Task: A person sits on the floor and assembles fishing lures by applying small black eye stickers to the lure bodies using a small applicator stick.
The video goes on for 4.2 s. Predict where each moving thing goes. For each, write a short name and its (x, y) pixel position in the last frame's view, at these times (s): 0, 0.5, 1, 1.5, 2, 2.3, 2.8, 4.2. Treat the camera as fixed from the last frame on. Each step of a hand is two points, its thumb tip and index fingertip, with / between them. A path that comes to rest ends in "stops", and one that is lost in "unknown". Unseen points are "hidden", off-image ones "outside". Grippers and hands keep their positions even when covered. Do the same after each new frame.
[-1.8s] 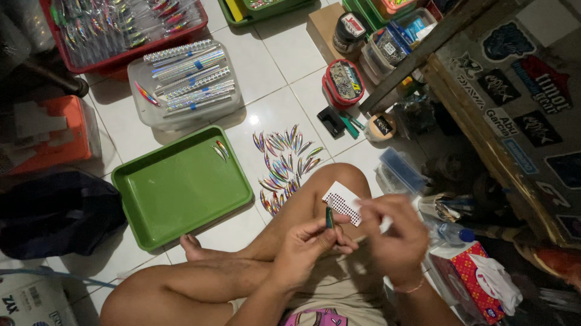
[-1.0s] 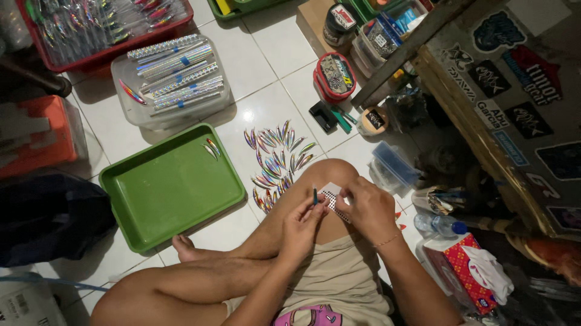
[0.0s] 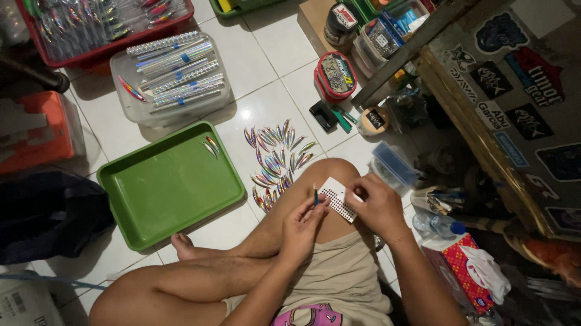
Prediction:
green-backed fishing lure: (316, 197) (318, 198) (324, 199) (322, 198) (325, 206) (323, 208) (326, 215) (324, 223)
small applicator stick: (348, 192) (350, 191) (345, 204) (347, 201) (344, 206) (343, 206) (332, 211) (334, 205)
left hand: (322, 206)/(323, 194) (325, 207)/(324, 194) (326, 208)/(325, 203) (326, 211)/(328, 204) (330, 219)/(333, 208) (329, 223)/(322, 214) (331, 228)/(330, 219) (328, 234)/(322, 219)
right hand: (345, 194)/(352, 191) (345, 192)/(350, 191) (351, 206)/(346, 201) (347, 205)/(348, 197) (348, 208)/(347, 204) (347, 206)/(346, 204) (332, 213)/(333, 209) (334, 211)/(332, 196)

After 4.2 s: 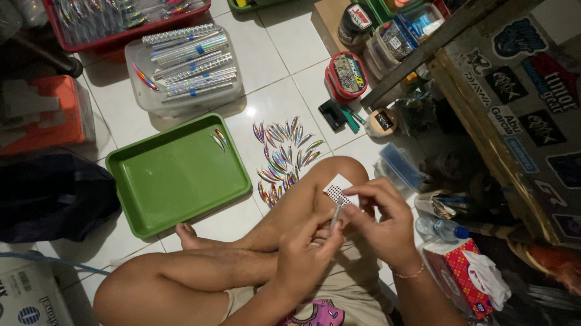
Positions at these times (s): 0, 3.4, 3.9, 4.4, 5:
green-backed fishing lure: (336, 216) (208, 141) stops
purple and yellow fishing lure: hidden (240, 125) (222, 189) (224, 232) (226, 232)
small applicator stick: (346, 198) hidden hidden (237, 233) (257, 222)
left hand: (337, 228)/(333, 213) (245, 133)/(249, 135) (229, 198)/(238, 191) (224, 239)/(235, 227) (235, 242)/(242, 226)

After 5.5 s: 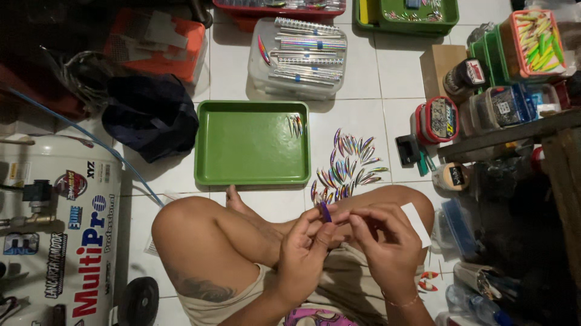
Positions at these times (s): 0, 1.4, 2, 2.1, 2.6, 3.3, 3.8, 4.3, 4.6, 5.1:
purple and yellow fishing lure: (325, 212) (347, 213) (338, 207) (338, 205) (330, 156) (314, 166) (314, 167) (318, 169) stops
small applicator stick: (350, 216) (385, 213) (359, 199) (357, 195) (351, 155) (331, 162) (328, 164) (329, 166) (326, 168) hidden
left hand: (331, 226)/(336, 210) (348, 219)/(360, 209) (342, 216)/(350, 205) (340, 214)/(348, 199) (333, 165)/(341, 153) (316, 172)/(323, 159) (315, 173)/(322, 160) (317, 175)/(325, 165) (322, 176)/(330, 169) (322, 176)/(330, 166)
right hand: (355, 217)/(355, 214) (385, 219)/(390, 211) (363, 201)/(362, 197) (359, 197)/(360, 194) (352, 155)/(354, 153) (333, 162)/(333, 160) (329, 163)/(333, 162) (332, 165)/(333, 163) (324, 169)/(328, 166) (324, 169)/(326, 163)

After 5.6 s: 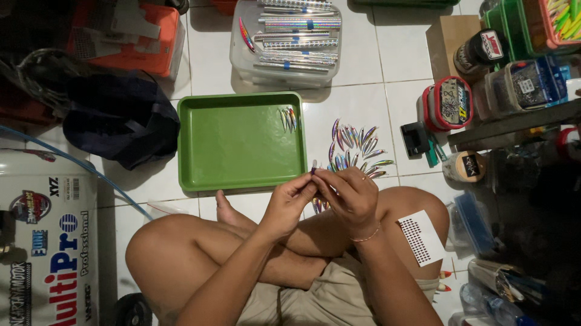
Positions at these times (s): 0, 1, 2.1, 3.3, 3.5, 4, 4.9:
purple and yellow fishing lure: (313, 173) (317, 182) (399, 204) (313, 189) (301, 185) (295, 186) (304, 190)
small applicator stick: hidden (391, 178) (421, 223) (342, 195) (330, 190) (328, 186) (308, 190)
left hand: (317, 184)/(324, 170) (314, 187)/(328, 180) (416, 226)/(402, 217) (319, 196)/(332, 190) (305, 190)/(320, 182) (301, 192)/(316, 180) (307, 197)/(318, 191)
right hand: (317, 177)/(316, 171) (395, 180)/(392, 177) (424, 229)/(422, 221) (346, 200)/(345, 195) (335, 192)/(334, 186) (327, 187)/(333, 181) (306, 193)/(311, 184)

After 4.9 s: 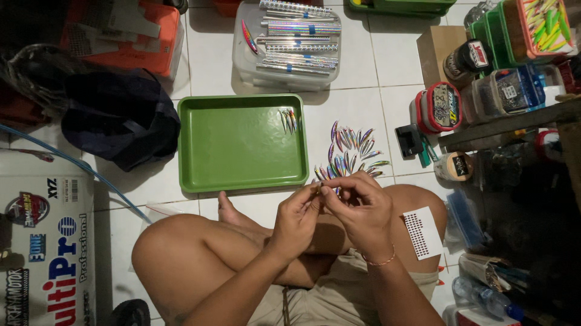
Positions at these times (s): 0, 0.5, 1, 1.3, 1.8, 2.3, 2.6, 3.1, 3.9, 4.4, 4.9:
purple and yellow fishing lure: (319, 187) (320, 187) (322, 190) (321, 190) (322, 190) (323, 189) (324, 189) (324, 190) (324, 190) (316, 180) (272, 127)
small applicator stick: (324, 186) (326, 186) hidden hidden hidden hidden hidden hidden hidden (347, 170) (337, 163)
left hand: (322, 193)/(332, 187) (321, 192)/(334, 188) (326, 196)/(336, 190) (328, 196)/(337, 188) (332, 196)/(339, 189) (331, 196)/(340, 188) (330, 195)/(338, 192) (329, 197)/(338, 192) (332, 196)/(341, 192) (321, 187)/(321, 177) (273, 130)/(270, 128)
right hand: (322, 189)/(327, 180) (323, 189)/(328, 180) (332, 190)/(328, 183) (333, 191)/(330, 185) (334, 194)/(329, 186) (336, 195)/(331, 186) (337, 190)/(332, 181) (339, 189)/(333, 182) (339, 191)/(332, 183) (347, 178)/(344, 165) (331, 176)/(337, 161)

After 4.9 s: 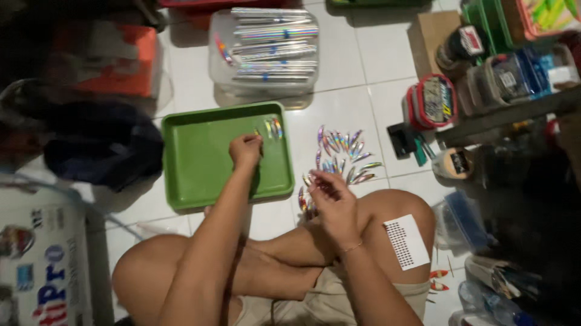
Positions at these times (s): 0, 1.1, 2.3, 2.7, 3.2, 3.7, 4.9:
purple and yellow fishing lure: hidden (318, 121) (283, 196) (287, 200) (289, 202) (287, 207) (291, 207)
small applicator stick: (313, 177) (332, 175) (294, 204) (299, 209) (303, 205) (285, 210) (330, 210)
left hand: (260, 140)/(257, 138) (319, 126)/(313, 125) (280, 207)/(287, 193) (286, 212)/(291, 197) (295, 213)/(293, 197) (295, 216)/(291, 207) (297, 223)/(297, 212)
right hand: (309, 191)/(313, 174) (332, 182)/(338, 168) (296, 209)/(297, 198) (299, 211)/(302, 204) (303, 205)/(307, 200) (281, 213)/(285, 206) (334, 212)/(331, 205)

